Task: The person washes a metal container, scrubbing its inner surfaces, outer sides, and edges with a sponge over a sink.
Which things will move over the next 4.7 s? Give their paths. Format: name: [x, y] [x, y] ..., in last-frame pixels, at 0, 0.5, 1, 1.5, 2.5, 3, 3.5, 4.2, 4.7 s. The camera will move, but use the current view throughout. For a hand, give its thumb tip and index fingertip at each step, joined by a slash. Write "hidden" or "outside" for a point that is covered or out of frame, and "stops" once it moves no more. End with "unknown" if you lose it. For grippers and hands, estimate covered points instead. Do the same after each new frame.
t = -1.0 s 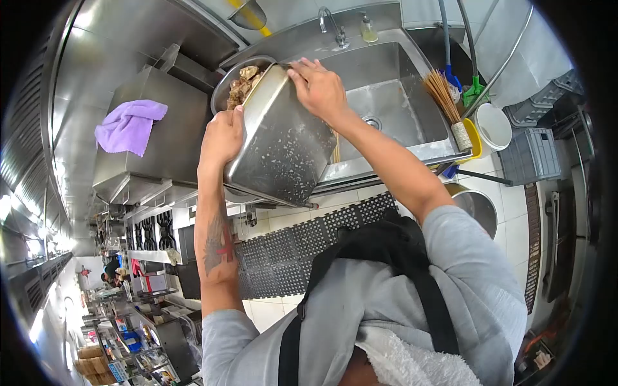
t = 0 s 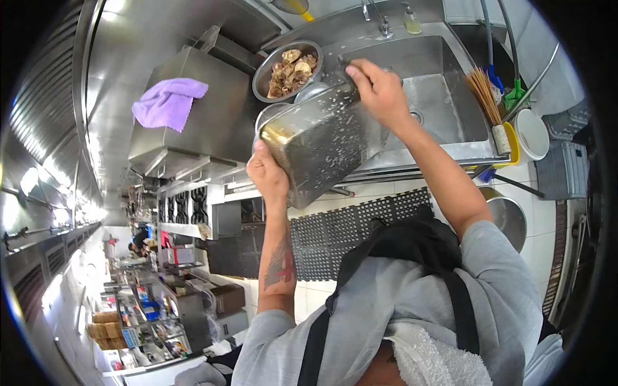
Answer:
rectangular stainless steel pan: [323, 135] [326, 153] [325, 154] [331, 145] [315, 168] [326, 160] [320, 164] [315, 165] [322, 164]
dark scouring sponge: [346, 66] [319, 97] [291, 132] [368, 100] [283, 135] [304, 106] [298, 106] [318, 117] [316, 115]
left hand: [258, 142]/[280, 148] [278, 144]/[300, 147] [288, 137]/[303, 145] [290, 144]/[305, 162] [273, 143]/[295, 149] [296, 111]/[310, 123] [286, 106]/[306, 112] [279, 115]/[302, 127] [288, 105]/[302, 121]
right hand: [351, 69]/[351, 67] [307, 146]/[295, 135] [317, 143]/[299, 132] [366, 99]/[365, 97] [297, 134]/[281, 128] [318, 118]/[309, 110] [300, 116]/[292, 104] [301, 115]/[305, 98] [303, 116]/[309, 95]

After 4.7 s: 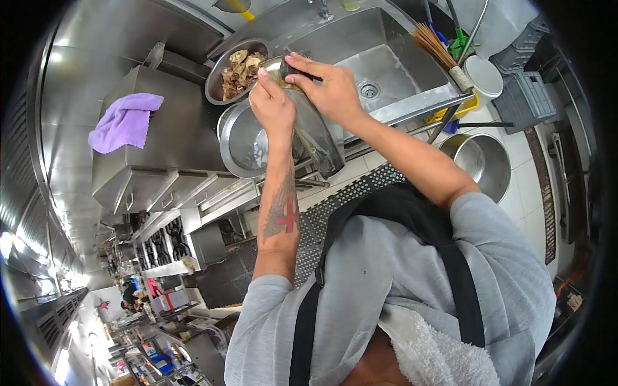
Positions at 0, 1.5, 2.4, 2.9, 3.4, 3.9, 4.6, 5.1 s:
rectangular stainless steel pan: [309, 124] [318, 114] [330, 116] [304, 136] [315, 124] [313, 122] [303, 124] [312, 106]
dark scouring sponge: [295, 69] [307, 87] [279, 119] [290, 105] [296, 72] [293, 68] [288, 63] [277, 119]
left hand: [261, 68]/[277, 86] [260, 107]/[280, 112] [263, 111]/[285, 113] [238, 110]/[290, 95] [301, 104]/[294, 87] [292, 100]/[278, 74] [266, 94]/[263, 84] [270, 128]/[281, 126]
right hand: [282, 71]/[283, 52] [318, 93]/[303, 84] [298, 119]/[285, 115] [295, 103]/[287, 100] [290, 76]/[286, 72] [298, 83]/[281, 77] [298, 84]/[285, 81] [294, 135]/[285, 133]

